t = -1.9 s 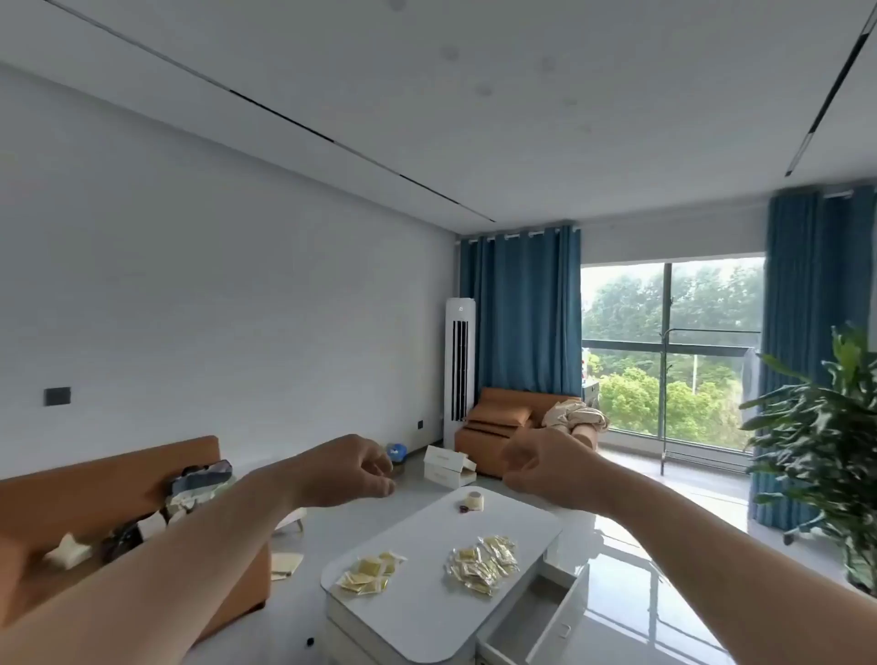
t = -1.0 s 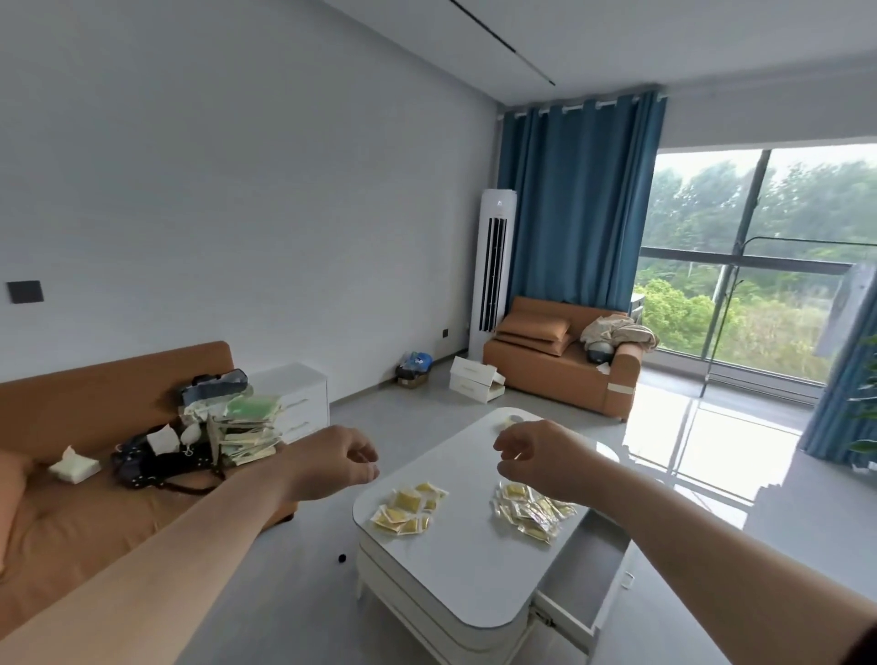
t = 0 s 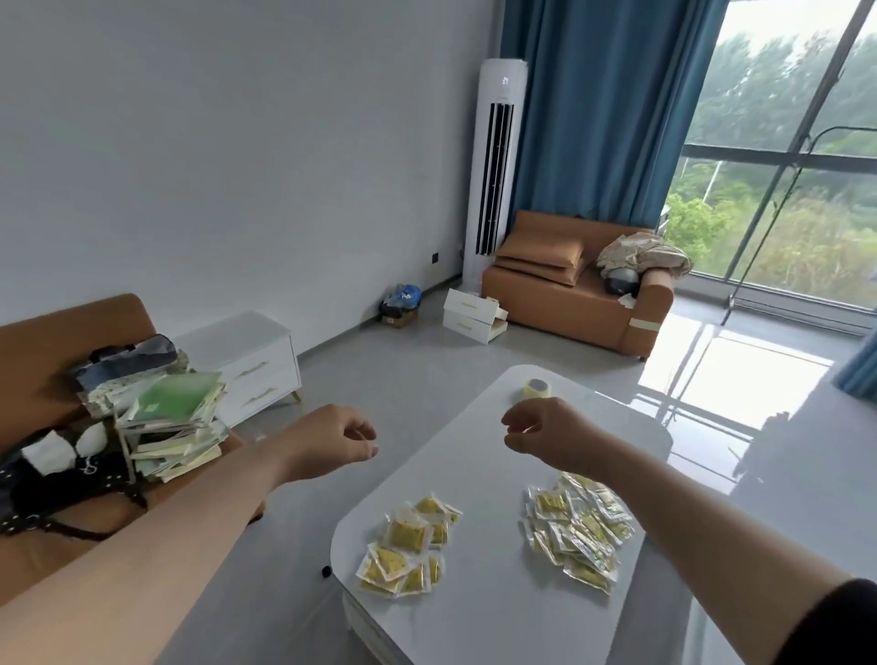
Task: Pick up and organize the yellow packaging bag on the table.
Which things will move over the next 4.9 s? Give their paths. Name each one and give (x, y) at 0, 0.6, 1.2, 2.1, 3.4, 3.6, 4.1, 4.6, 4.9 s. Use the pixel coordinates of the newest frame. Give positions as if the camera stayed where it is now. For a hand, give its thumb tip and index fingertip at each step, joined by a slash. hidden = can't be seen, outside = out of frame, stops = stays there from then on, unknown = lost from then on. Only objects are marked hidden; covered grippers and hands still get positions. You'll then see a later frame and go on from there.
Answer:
stack of yellow packets: (406, 535) (406, 535) (406, 535) (423, 519) (443, 520) (432, 517) (425, 514) (410, 528) (412, 526)
left hand: (378, 446)/(378, 435) (353, 391)/(356, 389) (376, 489)/(379, 484) (383, 534)/(388, 535) (382, 560)/(387, 559) (383, 558)/(389, 557) (386, 561)/(405, 540) (381, 559)/(394, 546) (381, 555)/(395, 542)
right hand: (506, 439)/(502, 426) (426, 416)/(428, 411) (425, 505)/(423, 499) (424, 523)/(429, 520) (444, 520)/(444, 519) (433, 516)/(435, 516) (425, 515)/(426, 512) (415, 526)/(417, 522) (418, 526)/(420, 525)

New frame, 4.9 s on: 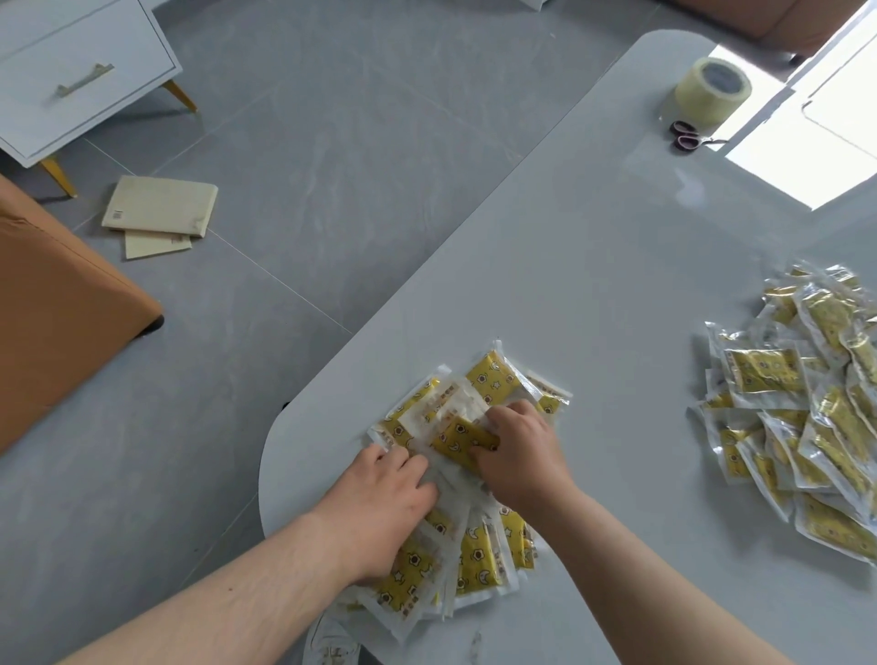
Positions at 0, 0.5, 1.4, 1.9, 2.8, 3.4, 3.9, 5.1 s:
stack of yellow packets: (462, 439) (498, 450) (733, 207) hidden hidden hidden hidden hidden
stack of yellow packets: (408, 557) (410, 550) (214, 95) hidden hidden hidden hidden hidden
left hand: (394, 527)/(424, 482) (417, 529)/(411, 504) (194, 186)/(314, 219) unknown
right hand: (478, 441)/(482, 436) (502, 451)/(510, 425) (740, 229)/(668, 215) unknown

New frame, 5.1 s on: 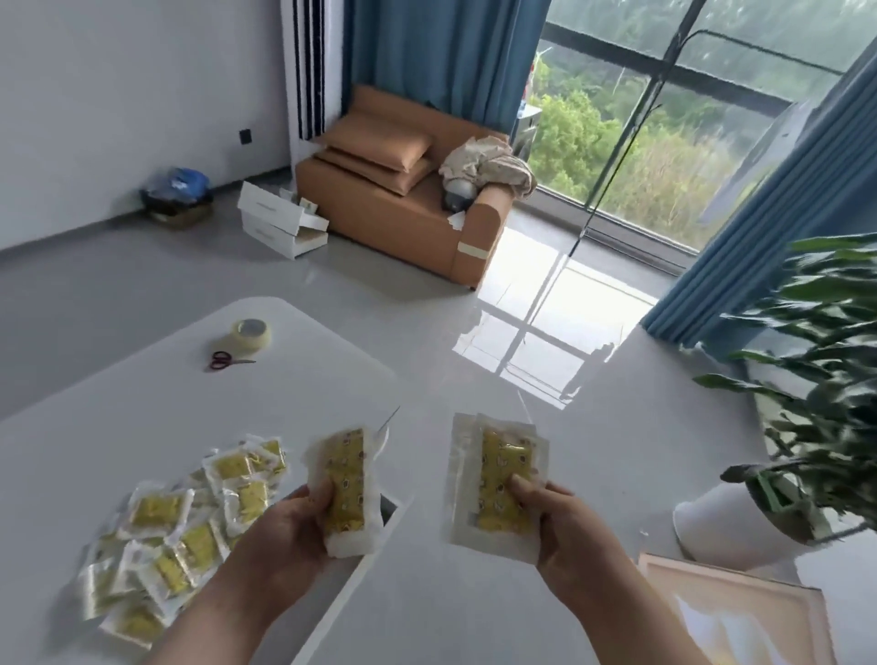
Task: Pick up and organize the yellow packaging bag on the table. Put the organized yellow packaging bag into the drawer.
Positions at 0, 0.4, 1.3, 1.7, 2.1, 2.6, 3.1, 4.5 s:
stack of yellow packets: (503, 483) (341, 434) (255, 520) (222, 550) (239, 559) (264, 596) (256, 628) (231, 646)
stack of yellow packets: (345, 483) (178, 501) (172, 575) (148, 585) (162, 594) outside outside outside
left hand: (336, 484)/(360, 478) (164, 505)/(192, 485) (177, 582)/(160, 565) (142, 595)/(150, 574) (153, 603)/(161, 585) outside/(191, 658) outside outside
right hand: (508, 492)/(490, 480) (347, 437)/(336, 434) (258, 518)/(244, 513) (227, 545)/(217, 541) (244, 556)/(225, 550) (268, 591)/(258, 592) (262, 629)/(257, 625) (226, 631)/(247, 623)

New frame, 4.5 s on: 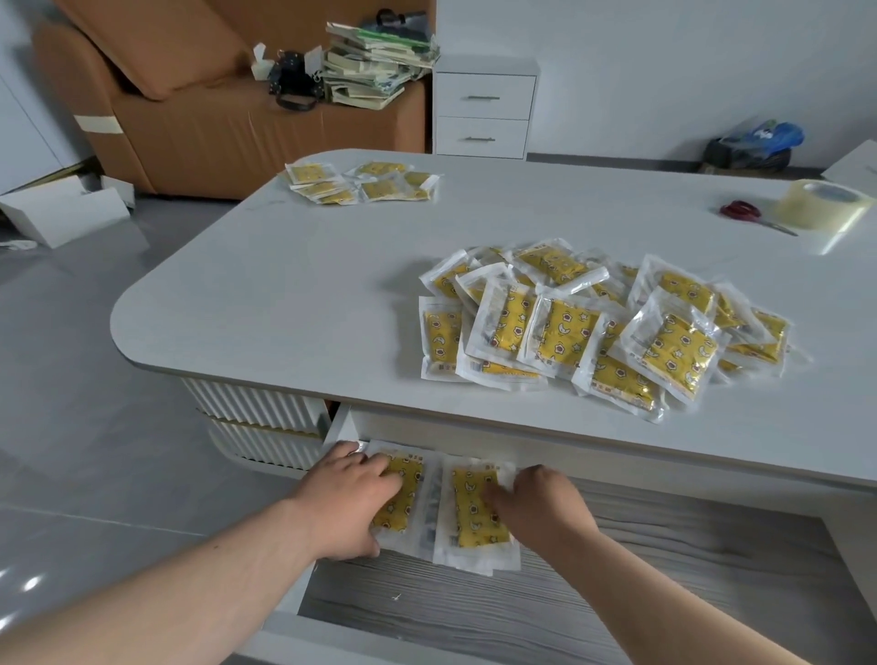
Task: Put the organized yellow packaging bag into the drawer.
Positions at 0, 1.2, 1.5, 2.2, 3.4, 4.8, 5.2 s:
left hand: (384, 546)/(398, 478) (408, 545)/(407, 465) (402, 537)/(417, 456) (399, 547)/(413, 456) (422, 510)/(425, 466) (512, 347)/(520, 347) unknown
right hand: (489, 484)/(513, 513) (459, 552)/(455, 468) (458, 541)/(460, 470) (492, 486)/(495, 460) (543, 509)/(535, 481) (684, 369)/(657, 351) unknown

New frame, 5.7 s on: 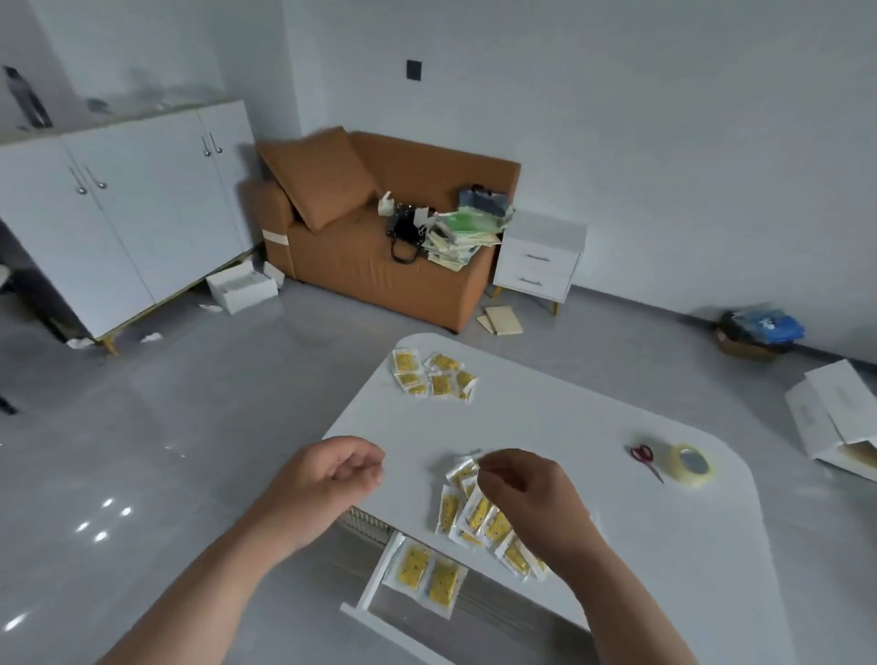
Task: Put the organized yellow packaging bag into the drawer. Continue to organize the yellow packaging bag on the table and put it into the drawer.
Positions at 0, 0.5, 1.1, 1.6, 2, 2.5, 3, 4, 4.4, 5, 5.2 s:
stack of yellow packets: (444, 363) (444, 363) (444, 363) (444, 363) (444, 363) (444, 363) (444, 363) (444, 363) (447, 366) (452, 357) (453, 348)
left hand: (384, 475)/(388, 464) (149, 414)/(169, 402) (150, 311)/(171, 303) (223, 243)/(228, 231) (228, 197)/(240, 197) (267, 178)/(280, 184) (366, 181)/(374, 179) (432, 310)/(438, 315) (443, 363)/(454, 357) (449, 355)/(453, 350) (450, 347)/(456, 343)
right hand: (482, 475)/(474, 464) (320, 400)/(315, 387) (282, 332)/(278, 322) (295, 258)/(293, 248) (295, 231)/(296, 223) (317, 217)/(318, 210) (400, 238)/(405, 234) (421, 329)/(425, 336) (438, 374)/(447, 378) (439, 377)/(460, 378) (439, 378)/(459, 381)

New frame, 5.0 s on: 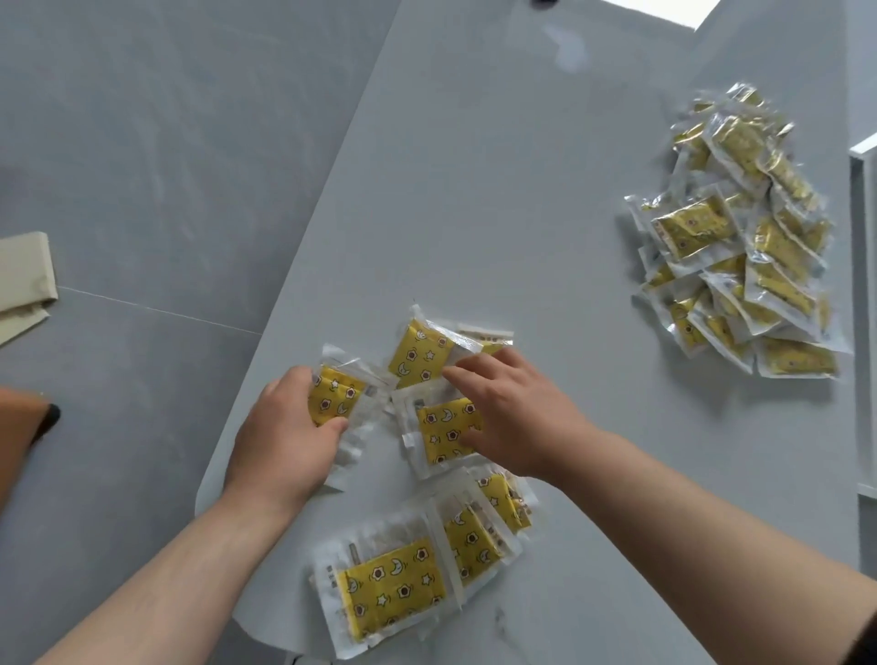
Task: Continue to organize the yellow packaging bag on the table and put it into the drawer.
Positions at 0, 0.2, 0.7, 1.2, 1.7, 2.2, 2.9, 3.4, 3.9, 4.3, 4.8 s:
stack of yellow packets: (334, 398) (307, 399) (385, 563) (402, 569) (360, 583) (297, 570) (285, 537) (263, 546) (184, 552) outside hidden
stack of yellow packets: (449, 428) (446, 423) (480, 413) (525, 459) (513, 474) (460, 568) (452, 578) (454, 574) (458, 543) (598, 383) hidden
left hand: (343, 411)/(326, 396) (318, 412)/(307, 387) (384, 582)/(374, 576) (408, 569)/(396, 542) (362, 590)/(344, 588) (302, 583)/(307, 537) (288, 535)/(285, 519) (276, 543)/(265, 526) (188, 567)/(191, 494) unknown
right hand: (452, 433)/(437, 362) (450, 430)/(443, 364) (487, 420)/(488, 405) (530, 468)/(528, 449) (520, 486)/(516, 468) (474, 561)/(462, 550) (468, 586)/(458, 576) (481, 579)/(473, 572) (465, 574)/(468, 546) unknown

